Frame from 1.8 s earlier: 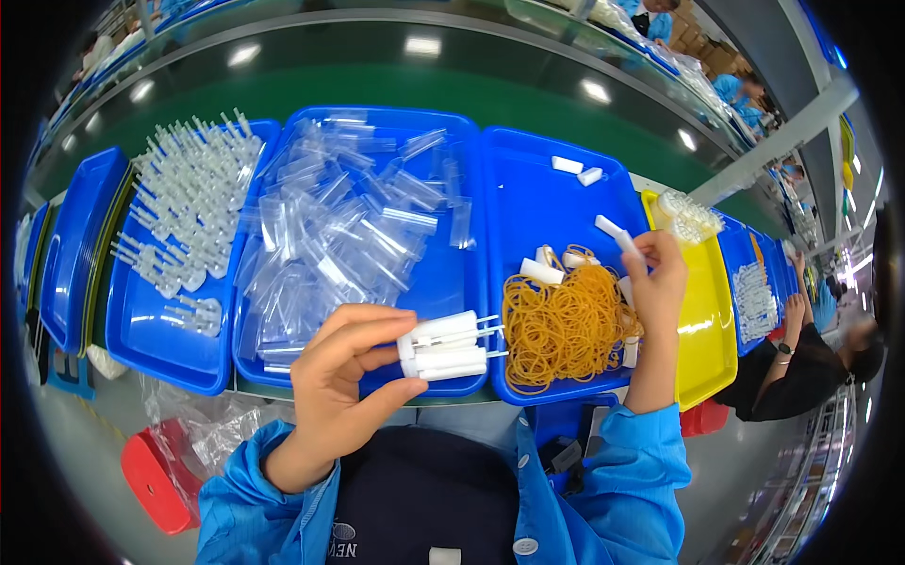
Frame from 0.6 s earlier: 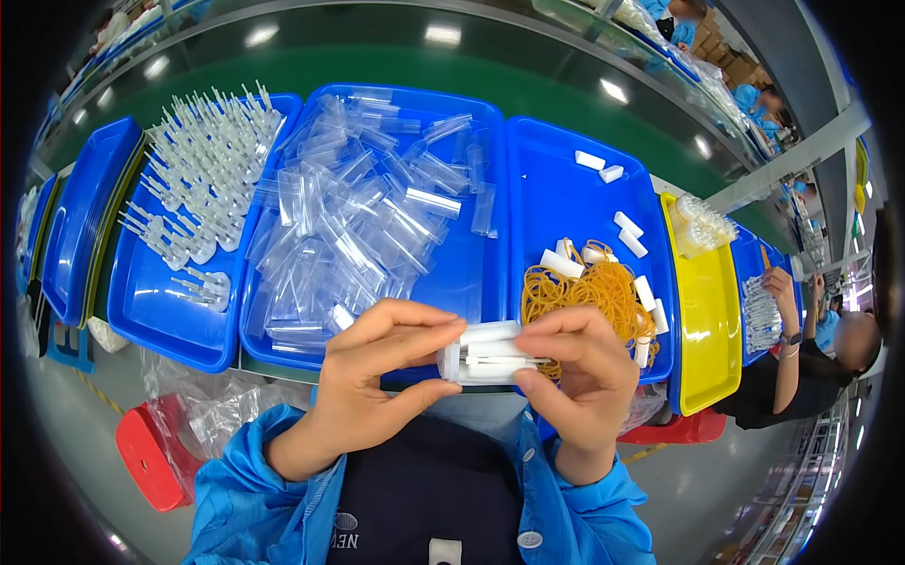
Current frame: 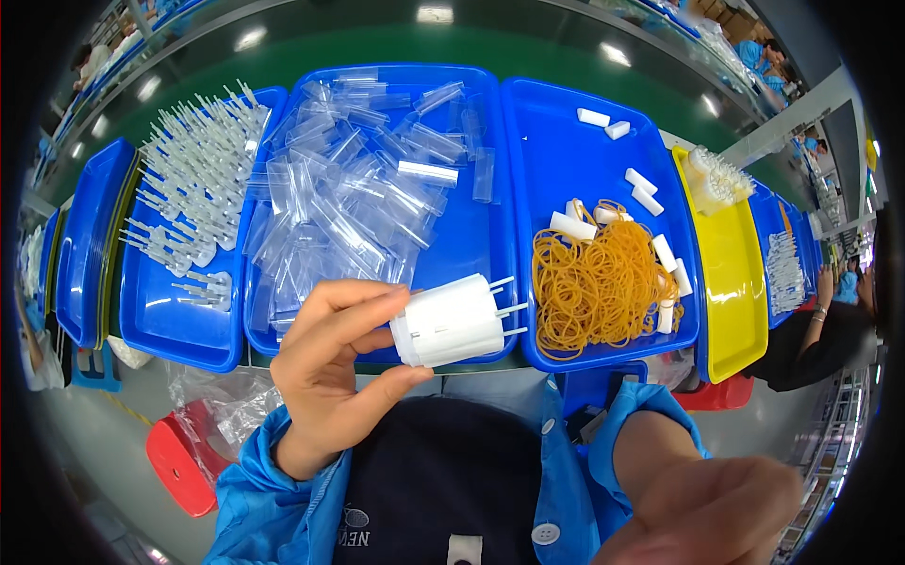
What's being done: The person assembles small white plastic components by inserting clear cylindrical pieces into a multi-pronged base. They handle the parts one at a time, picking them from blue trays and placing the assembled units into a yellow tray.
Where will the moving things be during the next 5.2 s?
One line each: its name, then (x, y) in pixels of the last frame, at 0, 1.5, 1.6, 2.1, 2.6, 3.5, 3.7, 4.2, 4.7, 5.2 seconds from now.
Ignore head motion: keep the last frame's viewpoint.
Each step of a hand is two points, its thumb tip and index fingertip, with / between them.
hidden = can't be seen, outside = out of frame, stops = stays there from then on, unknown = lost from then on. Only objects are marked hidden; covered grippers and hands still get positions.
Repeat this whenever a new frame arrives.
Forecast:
white multi-pronged base: (447, 322) (345, 288) (375, 300) (423, 321) (425, 321) (429, 322) (433, 320) (450, 314) (439, 310) (277, 270)
clear plastic tube: hidden (480, 294) (501, 307) (554, 303) (531, 327) (513, 321) (508, 310) (499, 274) (461, 270) hidden
left hand: (429, 369)/(405, 293) (352, 333)/(310, 271) (377, 346)/(343, 284) (419, 363)/(402, 304) unknown
right hand: outside (497, 317)/(503, 280) (512, 328)/(517, 294) (579, 322)/(583, 286) (547, 333)/(548, 300) (530, 324)/(533, 292) (517, 307)/(533, 259) (427, 363)/(529, 245) (427, 348)/(484, 247) (371, 342)/(383, 275)

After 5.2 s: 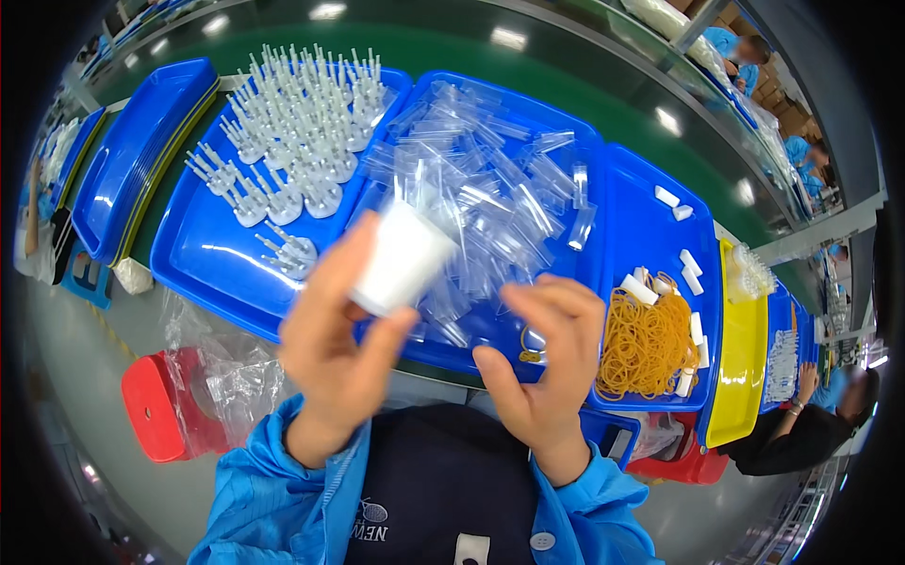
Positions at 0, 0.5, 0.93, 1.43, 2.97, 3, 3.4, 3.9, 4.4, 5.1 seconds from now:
white multi-pronged base: (400, 258) (397, 264) (450, 292) (460, 308) (500, 334) (500, 334) (503, 335) (507, 334) (508, 326) (526, 336)
clear plastic tube: hidden hidden hidden (544, 315) (582, 350) (581, 350) (576, 353) (573, 350) (567, 350) (592, 327)
left hand: (406, 308)/(363, 234) (374, 307)/(365, 241) (445, 336)/(426, 259) (453, 351)/(448, 287) (483, 371)/(496, 316) (484, 371)/(498, 316) (488, 370)/(501, 319) (495, 372)/(512, 339) (498, 356)/(512, 333) (503, 368)/(521, 318)
right hand: (472, 350)/(509, 294) (516, 344)/(522, 322) (496, 335)/(517, 314) (542, 341)/(569, 325) (586, 361)/(610, 327) (584, 362)/(608, 328) (576, 365)/(602, 337) (579, 356)/(604, 335) (573, 360)/(602, 344) (560, 354)/(628, 300)

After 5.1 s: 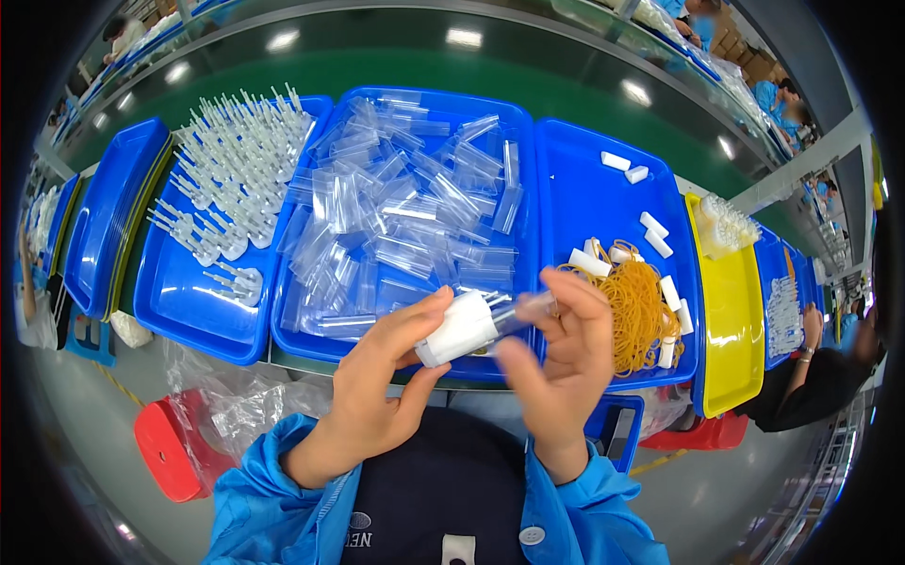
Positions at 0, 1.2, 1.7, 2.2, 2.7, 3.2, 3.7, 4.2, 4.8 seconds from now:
white multi-pronged base: (457, 329) (374, 303) (414, 329) (420, 329) (422, 329) (450, 333) (446, 327) (298, 281) (364, 303)
clear plastic tube: hidden (514, 305) (525, 325) (504, 339) (504, 337) (507, 307) (474, 294) hidden hidden
left hand: (444, 364)/(441, 312) (371, 340)/(357, 286) (408, 363)/(407, 310) (413, 364)/(415, 311) (419, 363)/(438, 332) (451, 367)/(434, 308) (455, 369)/(423, 305) (309, 317)/(259, 261) (371, 342)/(346, 281)
right hand: (493, 343)/(558, 276) (514, 324)/(516, 289) (549, 324)/(545, 302) (514, 342)/(516, 319) (512, 341)/(517, 317) (445, 359)/(532, 270) (426, 366)/(490, 276) (425, 353)/(426, 324) (519, 317)/(519, 287)

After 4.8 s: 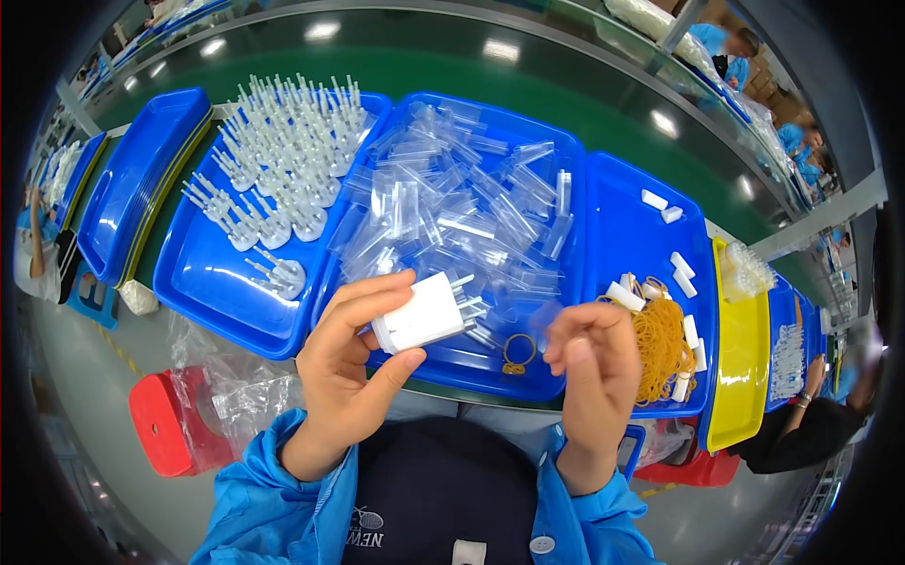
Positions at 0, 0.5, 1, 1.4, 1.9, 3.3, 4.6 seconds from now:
white multi-pronged base: (420, 314) (462, 341) (470, 349) (474, 350) (518, 361) (286, 289) (462, 344)
clear plastic tube: (540, 322) (570, 342) (560, 351) (552, 356) (591, 368) hidden hidden
left hand: (421, 353)/(406, 290) (459, 379)/(457, 321) (463, 386)/(467, 327) (466, 385)/(473, 329) (509, 393)/(531, 367) (305, 335)/(261, 268) (461, 383)/(462, 327)
right hand: (567, 342)/(569, 314) (586, 350)/(608, 319) (559, 364)/(591, 331) (555, 370)/(585, 337) (587, 381)/(619, 351) (419, 351)/(410, 332) (600, 337)/(582, 319)

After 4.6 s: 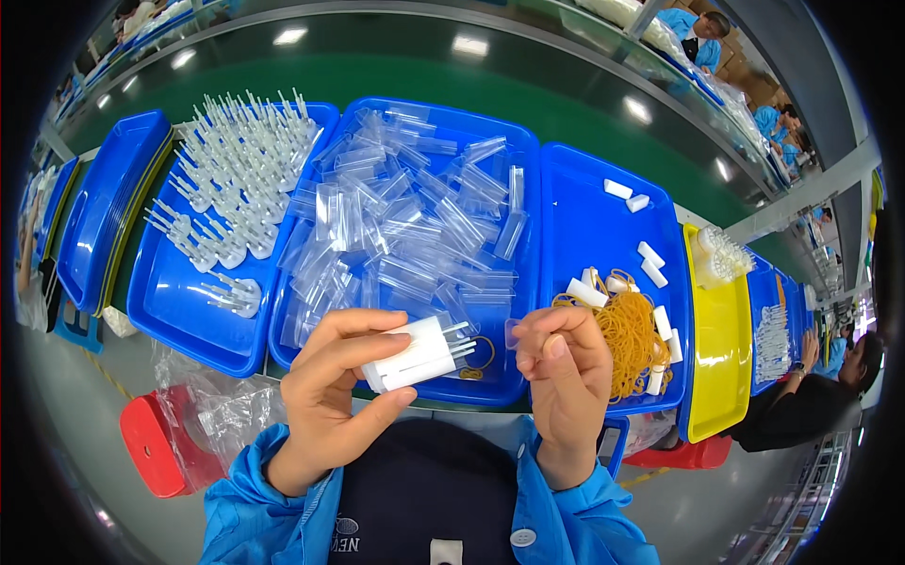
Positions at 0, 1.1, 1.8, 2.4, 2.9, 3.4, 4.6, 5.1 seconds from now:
white multi-pronged base: (410, 355) (428, 349) (447, 344) (410, 327) (402, 332) (405, 336) (315, 323) (454, 384)
clear plastic tube: (519, 333) (509, 353) (503, 323) hidden hidden hidden hidden hidden
yellow rubber band: hidden hidden hidden hidden hidden (600, 357) (373, 395) (445, 381)
left hand: (413, 392)/(406, 339) (427, 384)/(431, 341) (445, 375)/(442, 327) (416, 358)/(390, 302) (404, 364)/(385, 306) (402, 368)/(390, 311) (299, 340)/(338, 286) (434, 412)/(428, 397)
right hand: (555, 340)/(537, 322) (522, 355)/(528, 334) (461, 369)/(526, 295) (516, 347)/(532, 314) (615, 350)/(615, 335) (600, 359)/(608, 348) (476, 449)/(461, 445) (451, 408)/(475, 361)

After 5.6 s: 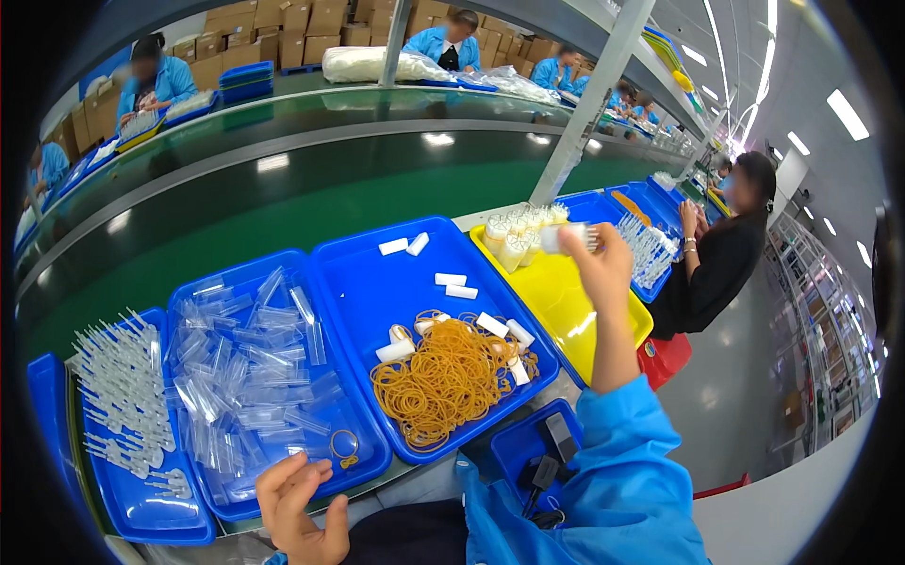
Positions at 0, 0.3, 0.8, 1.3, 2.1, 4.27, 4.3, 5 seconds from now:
white multi-pronged base: (568, 239) (553, 247) hidden hidden hidden hidden hidden hidden
white multi-pronged base: (170, 483) (170, 483) (170, 483) (177, 488) (306, 459) (334, 456) (334, 458) (322, 459)
white plastic sleeve: (461, 292) (461, 292) (461, 292) (455, 288) (394, 389) (343, 463) (343, 464) (332, 467)
white plastic sleeve: (492, 325) (492, 325) (492, 325) (492, 325) (492, 325) (430, 368) (417, 385) (377, 401)
left hand: (341, 499)/(310, 470) (341, 493)/(325, 475) (170, 508)/(167, 514) (190, 508)/(159, 476) (313, 491)/(266, 449) (330, 487)/(298, 454) (330, 488)/(298, 454) (323, 491)/(285, 459)
right hand: (560, 242)/(580, 235) (548, 253)/(560, 244) (554, 265)/(558, 235) (452, 278)/(449, 263) (400, 406)/(390, 384) (446, 366)/(436, 351) (432, 379)/(419, 364) (384, 405)/(377, 389)

